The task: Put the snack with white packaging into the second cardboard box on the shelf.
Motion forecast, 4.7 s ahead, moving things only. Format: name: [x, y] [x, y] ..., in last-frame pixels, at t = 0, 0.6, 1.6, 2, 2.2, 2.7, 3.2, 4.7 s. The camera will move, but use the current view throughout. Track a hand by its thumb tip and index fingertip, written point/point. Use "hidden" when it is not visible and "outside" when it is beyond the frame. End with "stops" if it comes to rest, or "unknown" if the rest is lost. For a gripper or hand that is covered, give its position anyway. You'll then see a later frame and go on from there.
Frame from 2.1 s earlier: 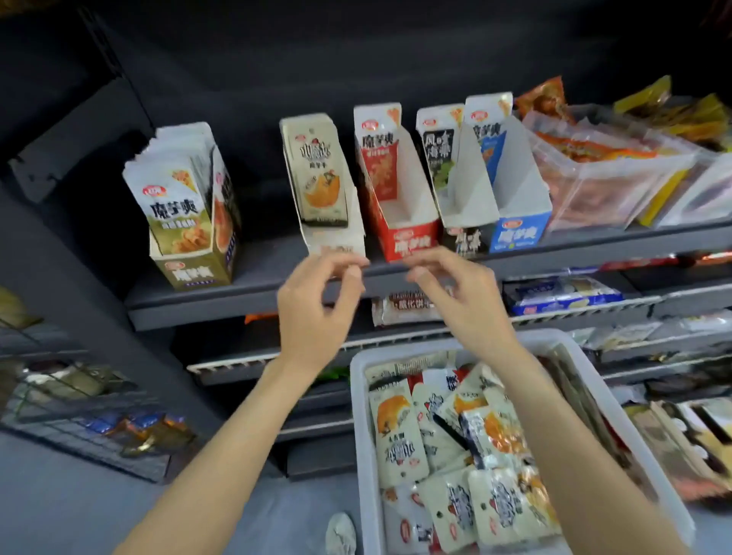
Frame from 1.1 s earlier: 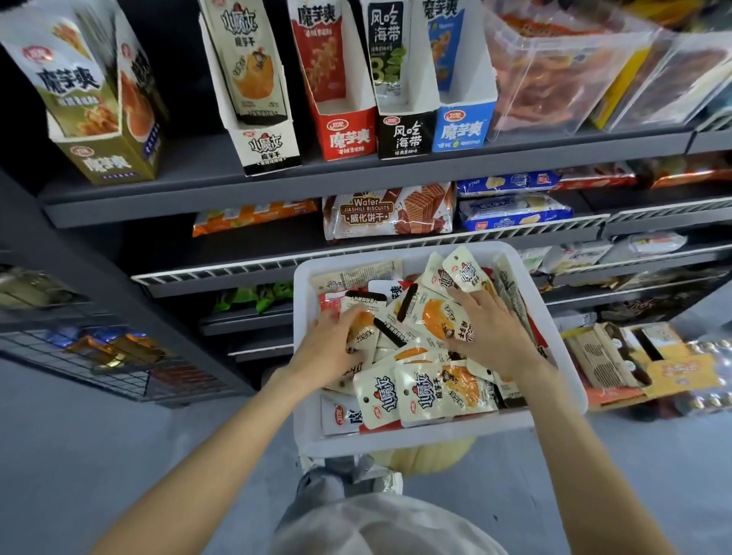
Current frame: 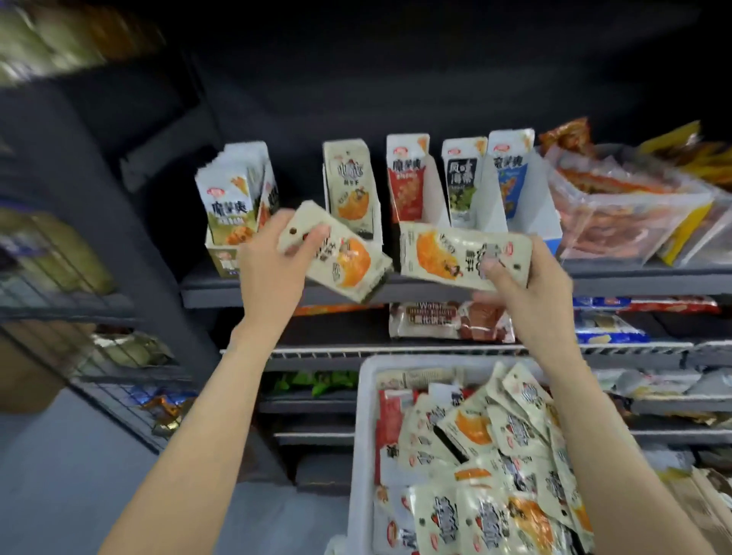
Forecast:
white snack packet: [337, 253] [336, 167] hidden hidden hidden hidden hidden hidden
white snack packet: [463, 256] [369, 166] [351, 194] [351, 194] [351, 194] [351, 194] [351, 194] hidden
white snack packet: [471, 426] [471, 426] [471, 426] [470, 415] [470, 409] [418, 397] [397, 334] [335, 204]
white snack packet: hidden hidden hidden [508, 399] [500, 402] [472, 418] [474, 334] [349, 194]
left hand: [325, 223]/[320, 225] [329, 150]/[334, 139] [425, 372]/[433, 360] [484, 437]/[461, 387] [471, 436]/[463, 397] [419, 395]/[413, 376] [384, 326]/[383, 322] [320, 194]/[308, 168]
right hand: [485, 256]/[489, 251] [391, 148]/[397, 143] [487, 389]/[481, 376] [495, 416]/[530, 386] [502, 423]/[509, 395] [471, 452]/[481, 390] [500, 327]/[497, 322] [372, 177]/[377, 147]

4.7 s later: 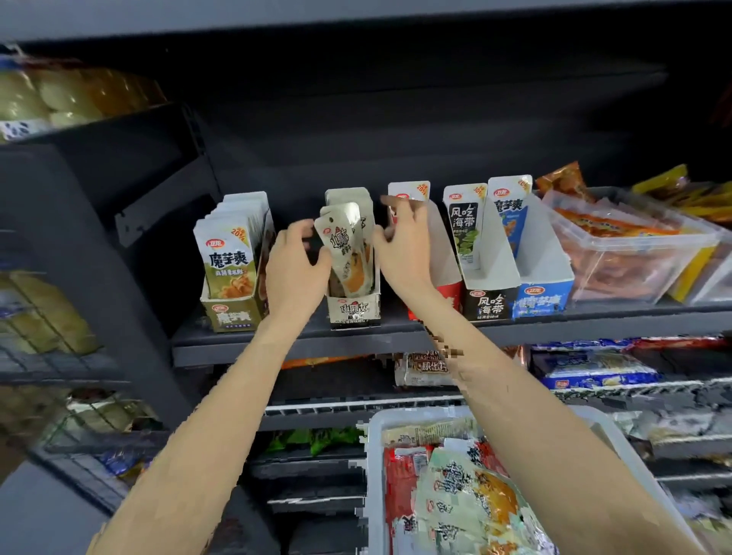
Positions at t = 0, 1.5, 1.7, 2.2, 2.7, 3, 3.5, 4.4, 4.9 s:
white snack packet: [341, 254] [325, 271] [325, 271] [325, 271] hidden hidden hidden hidden hidden
white snack packet: hidden [461, 470] [451, 461] [374, 343] [322, 261] [330, 265] [337, 259] [316, 259] [316, 259]
white snack packet: hidden [543, 431] [548, 454] [510, 387] [423, 251] [371, 196] [349, 224] [349, 236] [349, 236]
left hand: [325, 245]/[312, 219] [454, 483]/[433, 416] [436, 463]/[412, 410] [352, 340]/[346, 335] [317, 258]/[292, 247] [325, 256]/[306, 241] [331, 254]/[316, 223] [475, 455]/[475, 429] [475, 526]/[462, 456]
right hand: [378, 226]/[382, 197] [527, 465]/[557, 421] [533, 451]/[557, 428] [526, 374]/[520, 357] [439, 248]/[439, 236] [383, 186]/[385, 181] [365, 216]/[372, 192] [526, 485]/[511, 453] [547, 493]/[527, 467]

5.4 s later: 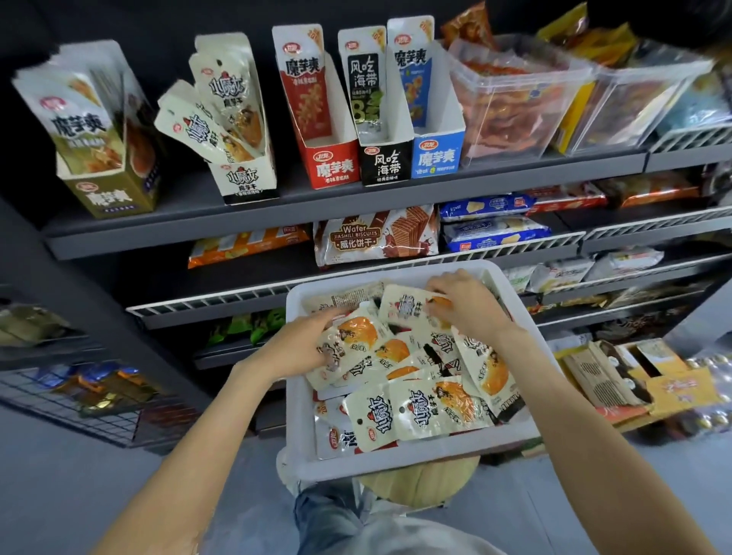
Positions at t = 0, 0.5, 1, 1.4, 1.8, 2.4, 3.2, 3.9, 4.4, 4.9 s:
white snack packet: [347, 341] [237, 193] [172, 70] [222, 100] [221, 126] [218, 123] [218, 123] [218, 123] hidden hidden
white snack packet: [414, 309] [386, 151] [247, 3] [235, 62] [229, 87] [229, 87] [229, 87] [229, 87] hidden hidden
white snack packet: [383, 357] [383, 357] [383, 357] [383, 357] [383, 357] [383, 357] [361, 333] [336, 287] [197, 97] [224, 123]
white snack packet: hidden [445, 342] [445, 342] [445, 342] [445, 342] [445, 342] [436, 319] [433, 277] [345, 151] [238, 25]
left hand: [336, 355]/[353, 307] [247, 222]/[224, 199] [191, 108]/[127, 51] [228, 133]/[171, 29] [211, 123]/[175, 57] [345, 262]/[351, 250] [353, 351]/[360, 305] [324, 255]/[321, 245] [165, 53]/[153, 58] [198, 88]/[182, 72]
right hand: [423, 307]/[426, 294] [397, 165]/[398, 147] outside [235, 62]/[248, 72] [252, 62]/[248, 41] [393, 269]/[385, 261] [435, 339]/[445, 289] [441, 264]/[441, 259] [359, 146]/[362, 134] [258, 19]/[255, 12]

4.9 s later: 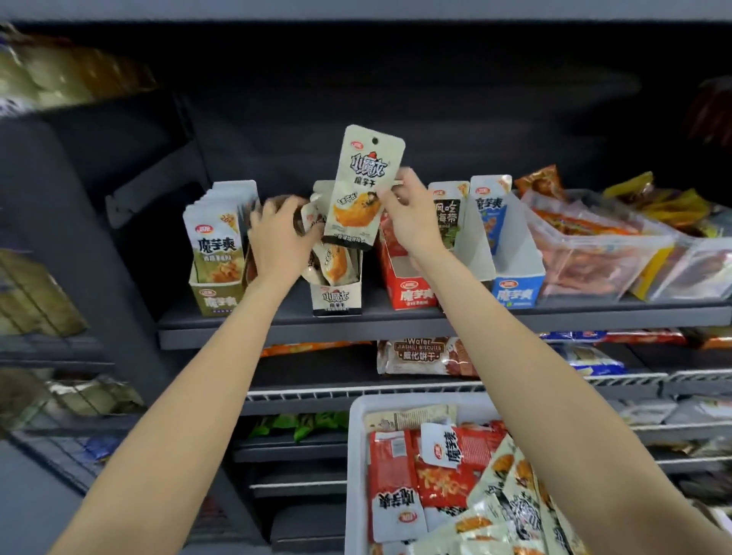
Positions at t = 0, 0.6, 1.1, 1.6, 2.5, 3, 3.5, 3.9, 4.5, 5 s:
white snack packet: [363, 188] [341, 239] [340, 233] [340, 233] [340, 233] [340, 233] [340, 233] hidden hidden hidden
white snack packet: hidden hidden hidden outside [457, 549] [447, 436] [370, 330] [320, 225] [323, 248] hidden
white snack packet: hidden hidden hidden hidden [522, 504] [469, 468] [441, 344] [398, 204] [343, 220] [337, 243]
left hand: [315, 223]/[304, 210] [308, 181]/[327, 178] [342, 229]/[352, 227] [458, 476]/[455, 445] [437, 534]/[447, 509] [437, 398]/[435, 380] [357, 334]/[343, 302] [313, 238]/[282, 189] [320, 264]/[305, 212] [310, 259]/[306, 239]
right hand: [379, 185]/[378, 181] [349, 228]/[362, 208] [386, 268]/[383, 243] [518, 501]/[513, 451] [517, 519]/[506, 464] [456, 442]/[457, 423] [440, 340]/[446, 323] [412, 202]/[418, 177] [354, 207]/[352, 195] [377, 258]/[375, 225]

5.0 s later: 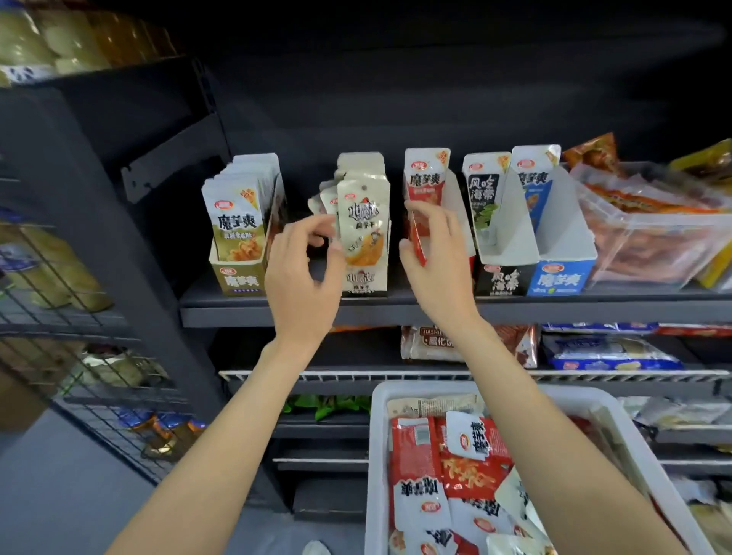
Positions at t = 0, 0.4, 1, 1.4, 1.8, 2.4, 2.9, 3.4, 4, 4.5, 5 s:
white snack packet: [523, 491] [523, 491] [548, 488] [494, 425] [463, 419] [334, 199] [356, 232] hidden hidden hidden hidden
white snack packet: hidden [554, 516] [582, 520] [585, 451] [560, 432] [479, 277] [448, 177] [361, 227] stops
white snack packet: [435, 405] [435, 405] [435, 405] [435, 405] [435, 405] [435, 405] [435, 405] [435, 405] [435, 405] [435, 405] [454, 412]
white snack packet: outside outside outside outside outside outside outside outside outside outside [555, 506]
left hand: [334, 240]/[331, 218] [445, 422]/[452, 405] [553, 528]/[526, 489] [478, 391]/[470, 387] [461, 409]/[446, 368] [325, 193]/[300, 181] [354, 226]/[339, 189] [325, 206]/[333, 180] [407, 334]/[412, 333] [425, 419]/[430, 385] [429, 420]/[432, 397]
right hand: [407, 240]/[406, 203] [519, 450]/[506, 429] [581, 507]/[552, 471] [576, 427]/[586, 413] [565, 410]/[568, 393] [488, 270]/[506, 255] [464, 186]/[481, 165] [378, 221]/[389, 214] [472, 367]/[463, 359] outside/[533, 523] [536, 499]/[559, 467]

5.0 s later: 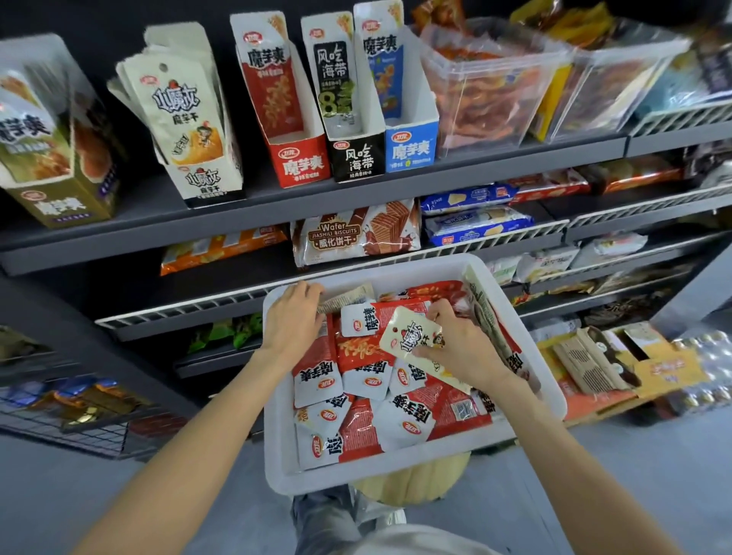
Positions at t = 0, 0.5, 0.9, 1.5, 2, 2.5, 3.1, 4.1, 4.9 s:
white snack packet: [343, 299] [314, 297] [240, 245] [146, 78] [180, 123] hidden hidden hidden hidden
white snack packet: [423, 347] [430, 318] [363, 231] [279, 62] [195, 54] [176, 90] [180, 117] stops
white snack packet: hidden hidden hidden hidden hidden hidden hidden [463, 339] [363, 286]
white snack packet: hidden hidden hidden hidden hidden hidden hidden [487, 325] [457, 304]
left hand: [321, 311]/[322, 290] [302, 284]/[309, 291] [233, 250]/[218, 236] [150, 106]/[117, 75] [143, 141]/[147, 121] [163, 140]/[138, 95] [242, 220]/[252, 214] [453, 325]/[449, 305] [333, 283]/[323, 269]
right hand: [412, 347]/[429, 318] [431, 305]/[435, 292] [373, 225]/[378, 217] [304, 74]/[318, 43] [221, 58]/[225, 42] [201, 62]/[211, 76] [349, 227]/[342, 217] [486, 352]/[488, 335] [462, 314]/[456, 302]

